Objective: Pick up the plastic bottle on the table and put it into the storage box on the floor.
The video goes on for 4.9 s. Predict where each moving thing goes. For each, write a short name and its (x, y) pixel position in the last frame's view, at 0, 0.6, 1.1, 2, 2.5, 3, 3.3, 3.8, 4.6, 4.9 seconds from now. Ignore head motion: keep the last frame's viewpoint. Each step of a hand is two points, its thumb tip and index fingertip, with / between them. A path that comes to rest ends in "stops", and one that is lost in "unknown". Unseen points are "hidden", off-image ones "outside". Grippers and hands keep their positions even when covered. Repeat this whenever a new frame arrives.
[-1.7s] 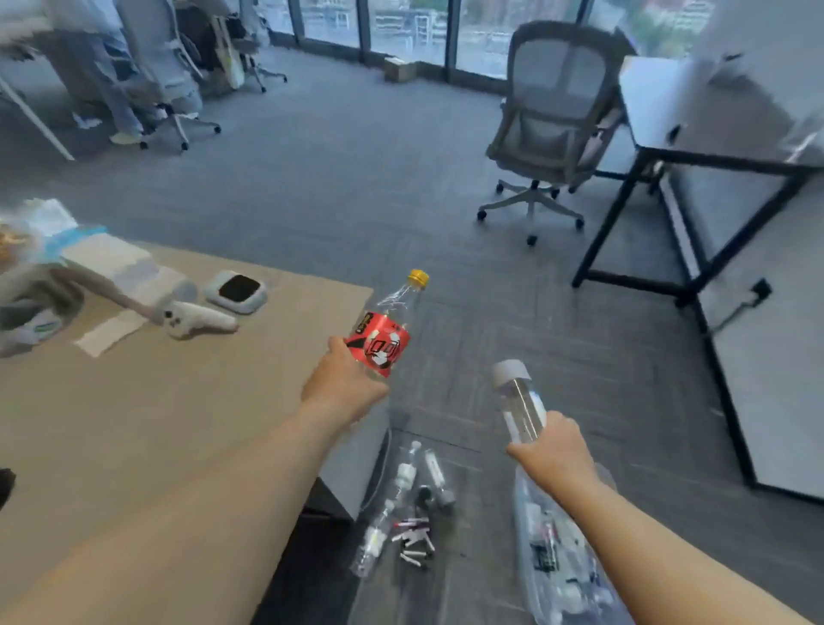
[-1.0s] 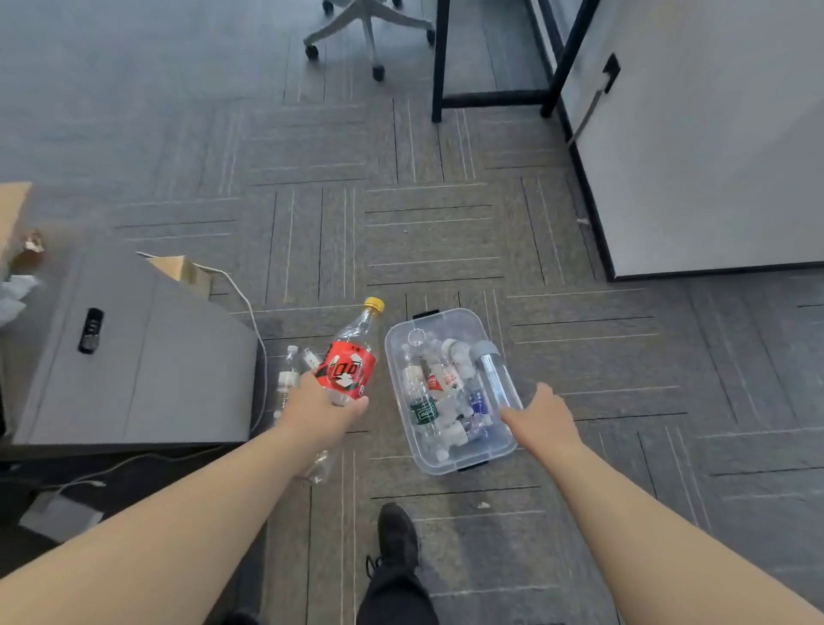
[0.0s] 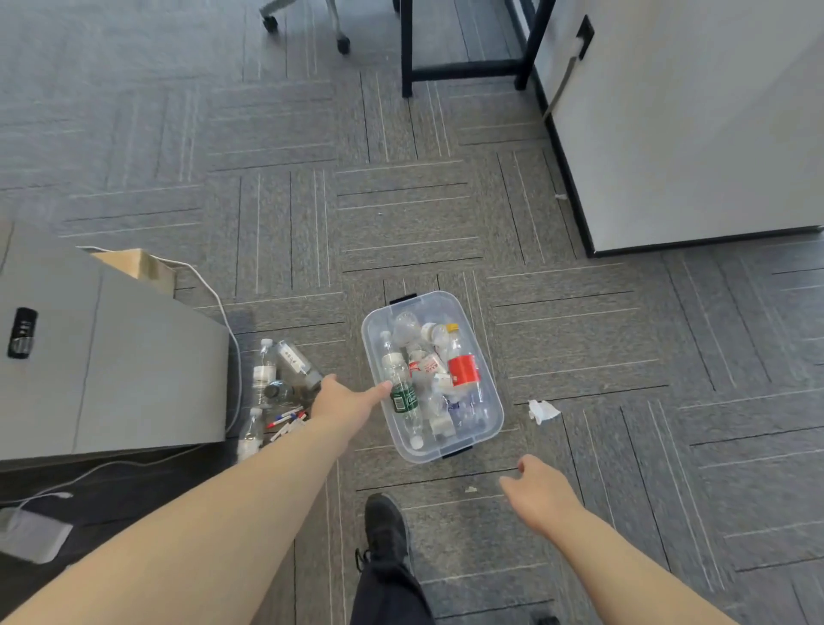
blue-label bottle with blue cap: hidden hidden hidden hidden outside outside outside outside (395, 380) (424, 341)
clear ribbed bottle with wide white cap: hidden hidden hidden outside hidden outside outside (74, 473) (548, 440) (530, 437)
left hand: (388, 377)/(331, 372) outside unknown
right hand: (506, 476)/(515, 468) (306, 361)/(323, 355) unknown

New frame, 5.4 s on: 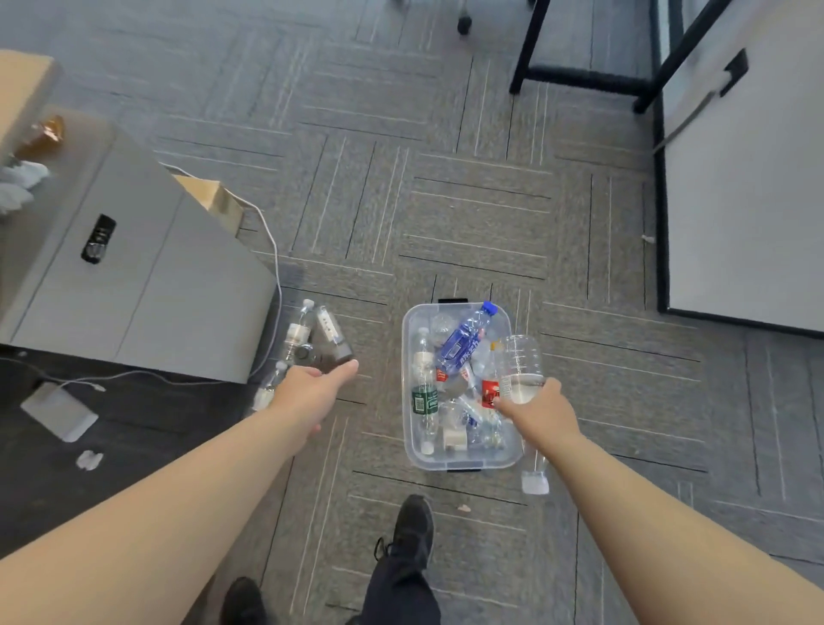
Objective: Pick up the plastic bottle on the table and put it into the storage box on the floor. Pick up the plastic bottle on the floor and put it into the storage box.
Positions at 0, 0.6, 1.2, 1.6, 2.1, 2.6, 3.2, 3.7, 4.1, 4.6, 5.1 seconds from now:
clear ribbed bottle with wide white cap: (527, 406) (452, 444) stops
clear water bottle with white cap: (266, 392) (266, 392) (266, 392) (266, 392) (272, 397) (272, 388) (354, 299) (409, 353) (418, 355) (422, 348) (422, 348)
gold-label bottle with black cap: (304, 354) (304, 354) (304, 354) (303, 357) (301, 361) (301, 336) (411, 287) (498, 338) (493, 350) (445, 384) hidden
left hand: (353, 359)/(324, 372) (269, 365)/(254, 374) (231, 367)/(229, 383) (239, 375)/(238, 385) (270, 390)/(251, 381) (280, 398)/(258, 388) (368, 301)/(353, 289) (430, 357)/(398, 330) (431, 340)/(406, 322) (397, 317)/(386, 307) (271, 304)/(259, 304)
right hand: (497, 400)/(539, 387) (433, 476)/(458, 466) (311, 389)/(328, 376) (291, 365)/(287, 345) (295, 365)/(294, 351) (299, 332)/(301, 313) (415, 275)/(441, 262) (507, 328)/(534, 326) (505, 346)/(533, 346) (451, 360)/(474, 356) (326, 317)/(334, 310)

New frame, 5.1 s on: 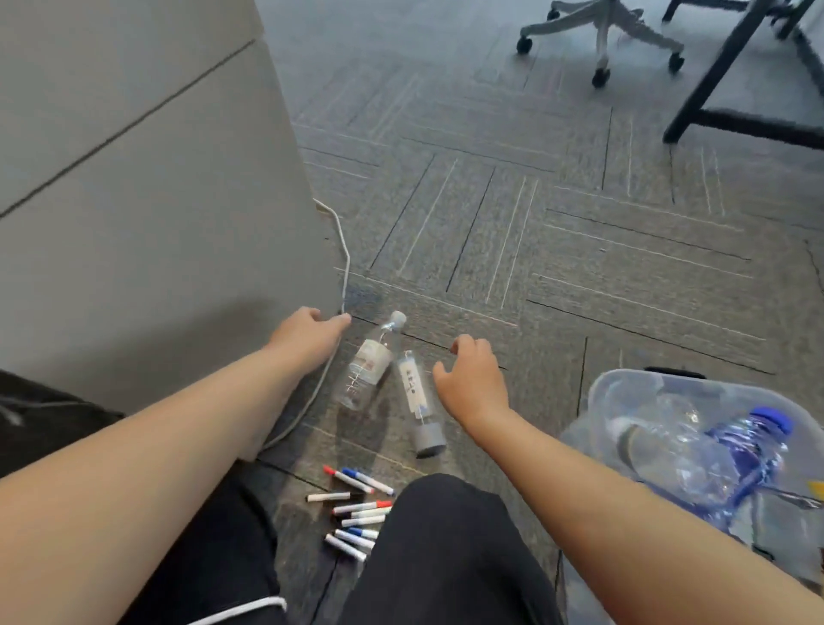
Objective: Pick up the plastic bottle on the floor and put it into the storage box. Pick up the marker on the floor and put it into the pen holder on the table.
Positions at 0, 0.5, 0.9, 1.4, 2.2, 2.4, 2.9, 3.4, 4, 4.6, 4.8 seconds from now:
grey-capped bottle with long white label: (418, 402) (437, 381) (477, 263) (492, 222) hidden hidden outside outside hidden hidden hidden
white-capped bottle with white, red and green label: (371, 361) (371, 361) (367, 376) (390, 263) outside outside (739, 596) (739, 596) (739, 596) hidden hidden
large bunch of white markers: (359, 527) (359, 527) (359, 527) (359, 527) (359, 527) (359, 527) (359, 527) (359, 527) (359, 527) (356, 504) (371, 484)
left hand: (348, 309)/(322, 312) (333, 324)/(307, 325) (381, 397)/(350, 370) (397, 290)/(378, 254) outside outside/(809, 579) outside/(747, 417) (577, 172)/(504, 176) (315, 417)/(285, 411) (282, 460)/(267, 456) (295, 469)/(288, 461)
right hand: (440, 358)/(452, 348) (415, 399)/(450, 394) (458, 296)/(481, 282) (477, 258)/(501, 241) unknown

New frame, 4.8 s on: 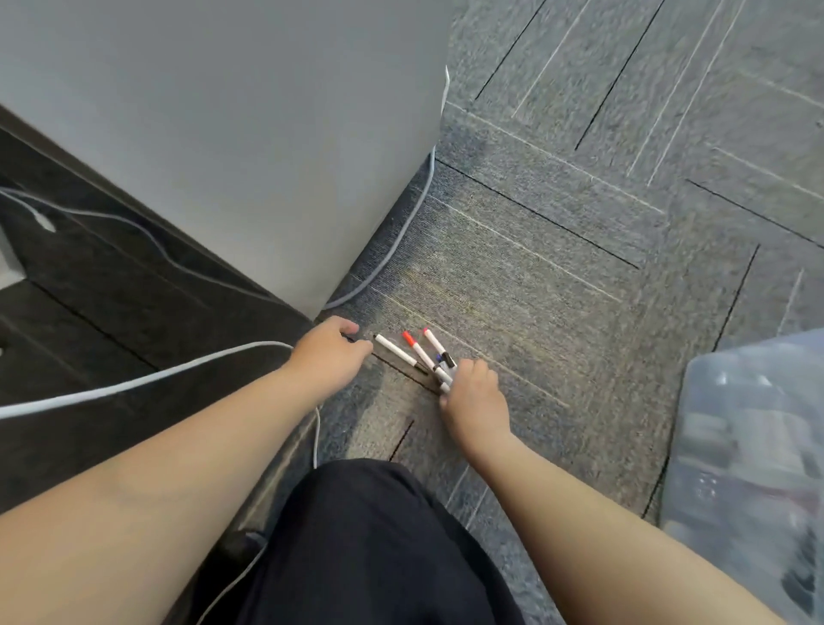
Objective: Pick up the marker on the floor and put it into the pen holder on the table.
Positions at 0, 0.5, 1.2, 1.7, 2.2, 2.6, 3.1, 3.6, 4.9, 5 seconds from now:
large bunch of white markers: (447, 371) (506, 373) (554, 352) hidden hidden hidden hidden hidden hidden hidden
small bunch of white markers: (408, 352) (426, 348) (400, 303) hidden hidden hidden hidden hidden hidden hidden
left hand: (370, 340)/(359, 329) (411, 352)/(406, 337) (376, 319)/(365, 326) unknown
right hand: (447, 387)/(459, 371) (494, 387)/(502, 379) (546, 380)/(548, 380) unknown

